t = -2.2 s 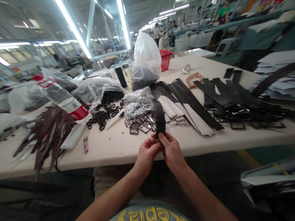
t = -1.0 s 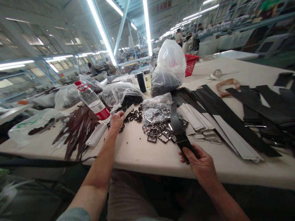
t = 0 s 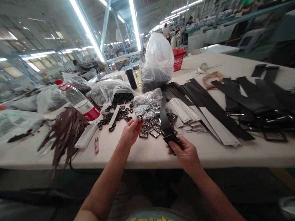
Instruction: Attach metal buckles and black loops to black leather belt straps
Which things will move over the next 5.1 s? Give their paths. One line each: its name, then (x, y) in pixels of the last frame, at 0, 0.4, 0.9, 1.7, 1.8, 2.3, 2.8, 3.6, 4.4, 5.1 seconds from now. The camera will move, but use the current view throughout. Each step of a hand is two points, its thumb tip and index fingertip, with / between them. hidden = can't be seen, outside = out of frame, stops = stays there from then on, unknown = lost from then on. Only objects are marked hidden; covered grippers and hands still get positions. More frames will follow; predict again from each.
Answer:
black leather strap with buckle: (166, 126) (165, 126) (164, 124) (166, 125) (167, 124) (168, 124) (168, 123) (154, 128) (159, 125) (153, 125)
small black loop: (140, 119) (161, 136) (168, 137) (172, 142) (173, 142) (171, 141) (172, 138) hidden hidden hidden
left hand: (138, 118)/(140, 120) (160, 136)/(158, 138) (168, 141)/(165, 134) (171, 147)/(175, 141) (171, 148)/(176, 141) (174, 145)/(171, 145) (173, 142)/(167, 142) (165, 139)/(165, 135) (172, 146)/(174, 142) (167, 139)/(169, 137)
right hand: (169, 141)/(170, 143) (169, 141)/(169, 143) (168, 143)/(168, 144) (170, 146)/(167, 141) (171, 144)/(169, 142) (171, 143)/(169, 143) (172, 141)/(171, 144) (166, 144)/(162, 135) (171, 145)/(167, 144) unknown

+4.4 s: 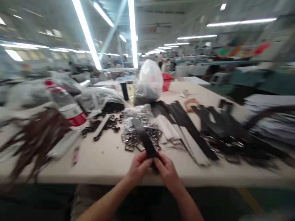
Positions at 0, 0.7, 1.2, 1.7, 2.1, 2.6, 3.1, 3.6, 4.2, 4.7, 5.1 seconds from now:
black leather strap with buckle: (146, 140) (140, 139) (142, 140) (198, 105) (204, 120) stops
black leather strap: (191, 129) (191, 129) (191, 129) (191, 129) (191, 129) (184, 122) (174, 137) (138, 171) (143, 184) (144, 190) (148, 193)
left hand: (154, 161)/(157, 158) (151, 154)/(153, 153) (152, 157)/(155, 157) (157, 165)/(161, 162) (158, 165)/(161, 164) (158, 164)/(161, 163) (157, 161)/(159, 155) (117, 153)/(122, 150) (135, 182)/(137, 181) (134, 181)/(138, 187) (140, 192)/(145, 191)

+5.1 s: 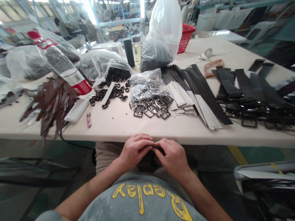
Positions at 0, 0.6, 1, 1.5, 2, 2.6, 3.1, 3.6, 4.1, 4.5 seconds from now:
black leather strap: (158, 147) (172, 136) (174, 130) (174, 130) (175, 132) (175, 132) (174, 131) (171, 138) (170, 139) (166, 143)
small black loop: hidden hidden (124, 97) (128, 103) (124, 102) (127, 103) (148, 123) (154, 128) (161, 135) hidden
left hand: (151, 146)/(155, 146) (140, 131)/(141, 136) (124, 101)/(124, 99) (126, 105)/(125, 105) (123, 105)/(124, 106) (126, 104)/(126, 103) (151, 121)/(152, 123) (155, 126)/(157, 124) (161, 134)/(164, 131) (162, 144)/(172, 140)
right hand: (154, 146)/(156, 149) (172, 135)/(173, 136) (174, 132)/(175, 133) (173, 132)/(175, 132) (174, 132)/(174, 132) (173, 132)/(175, 131) (170, 131)/(169, 133) (166, 138)/(165, 140) (163, 140)/(164, 137) (160, 147)/(154, 141)

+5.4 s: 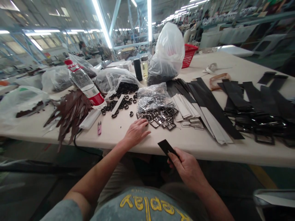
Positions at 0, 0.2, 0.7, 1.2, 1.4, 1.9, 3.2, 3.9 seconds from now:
black leather strap: (171, 153) (170, 151) (170, 151) (172, 164) (173, 168) (173, 170) (167, 148) (166, 150)
metal buckle: (145, 123) (145, 123) (141, 118) (163, 125) (166, 127) (163, 134) (171, 146) (170, 145)
left hand: (151, 131)/(150, 123) (146, 127)/(147, 120) (140, 117)/(142, 117) (157, 124)/(158, 125) (156, 129)/(159, 127) (160, 136)/(157, 131) (167, 150)/(166, 140) (167, 153)/(166, 149)
right hand: (169, 153)/(170, 160) (169, 152)/(170, 158) (170, 151)/(167, 157) (164, 145)/(159, 151) (166, 142)/(161, 148) (164, 144)/(158, 150) (170, 153)/(173, 162) (166, 154)/(166, 159)

